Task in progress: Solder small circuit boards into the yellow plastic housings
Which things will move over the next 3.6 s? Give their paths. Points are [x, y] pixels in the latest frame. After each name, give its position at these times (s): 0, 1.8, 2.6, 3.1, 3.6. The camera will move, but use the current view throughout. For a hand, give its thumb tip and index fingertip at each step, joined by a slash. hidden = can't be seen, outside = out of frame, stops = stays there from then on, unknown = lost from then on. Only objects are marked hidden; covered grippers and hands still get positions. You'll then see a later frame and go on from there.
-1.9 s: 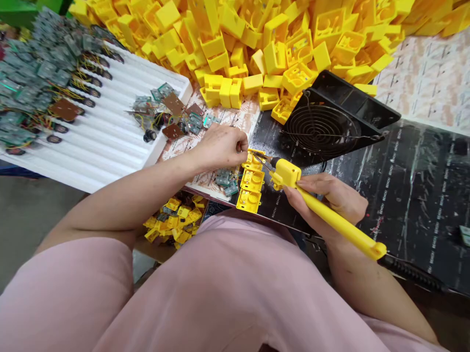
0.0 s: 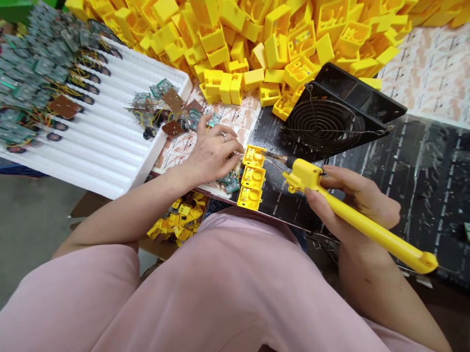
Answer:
yellow soldering iron: hidden [348, 211] [326, 189] [314, 177] [262, 121]
yellow plastic housing: [236, 89] [233, 82] [251, 115] [255, 133] [249, 135]
left hand: [241, 152]/[242, 157] [240, 116]/[246, 115] [241, 126]/[249, 104] [255, 137]/[248, 123] [196, 120]/[200, 111]

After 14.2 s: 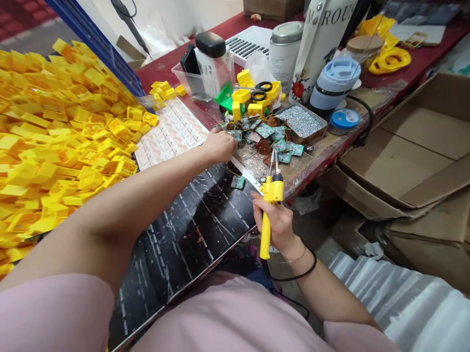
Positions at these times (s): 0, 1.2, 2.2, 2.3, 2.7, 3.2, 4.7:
yellow soldering iron: [269, 207] [266, 210] [267, 207] [266, 200] [250, 168] [270, 150] [214, 174]
small green circuit board: [237, 182] [237, 182] [237, 182] [237, 182] [241, 178] [257, 156] hidden
left hand: [232, 149]/[232, 152] [234, 149]/[234, 151] [225, 148]/[231, 150] [220, 150]/[226, 153] [197, 178]/[199, 183] [206, 140]/[210, 134] [19, 331]/[33, 306]
right hand: [255, 205]/[250, 199] [253, 207]/[249, 203] [253, 206]/[248, 200] [250, 204]/[246, 196] [240, 181]/[233, 169] [253, 161]/[253, 144] [215, 182]/[204, 175]

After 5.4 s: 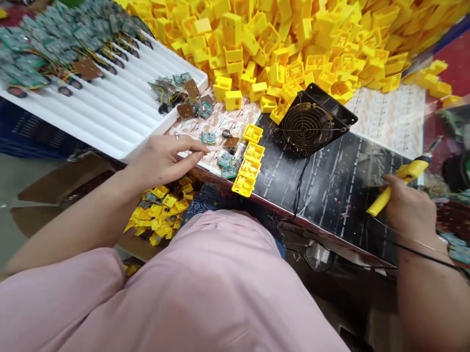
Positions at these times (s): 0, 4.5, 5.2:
yellow soldering iron: [394, 184] [393, 203] [285, 166]
left hand: [201, 155]/[208, 156] [256, 161]/[276, 153] [194, 145]/[198, 147]
right hand: [378, 185]/[376, 179] [348, 187]/[377, 178] [261, 172]/[257, 164]

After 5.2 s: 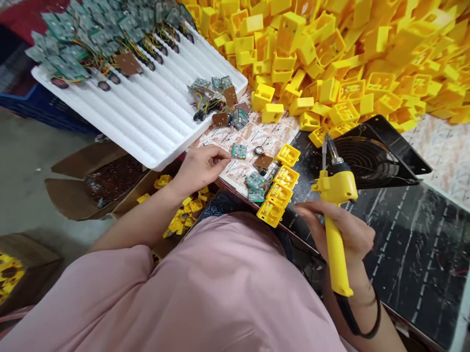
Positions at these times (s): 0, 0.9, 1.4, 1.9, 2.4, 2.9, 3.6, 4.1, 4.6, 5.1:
yellow soldering iron: [334, 215] [311, 207] [299, 203] [291, 204] [296, 208] [287, 206] [302, 207] [317, 209] [327, 177] [308, 157]
left hand: [226, 159]/[228, 160] [236, 155]/[236, 161] [234, 159]/[234, 164] [235, 158]/[235, 163] [234, 160]/[235, 164] [234, 159]/[235, 164] [234, 159]/[235, 163] [234, 159]/[236, 164] [251, 148]/[248, 149] [249, 141]/[252, 139]

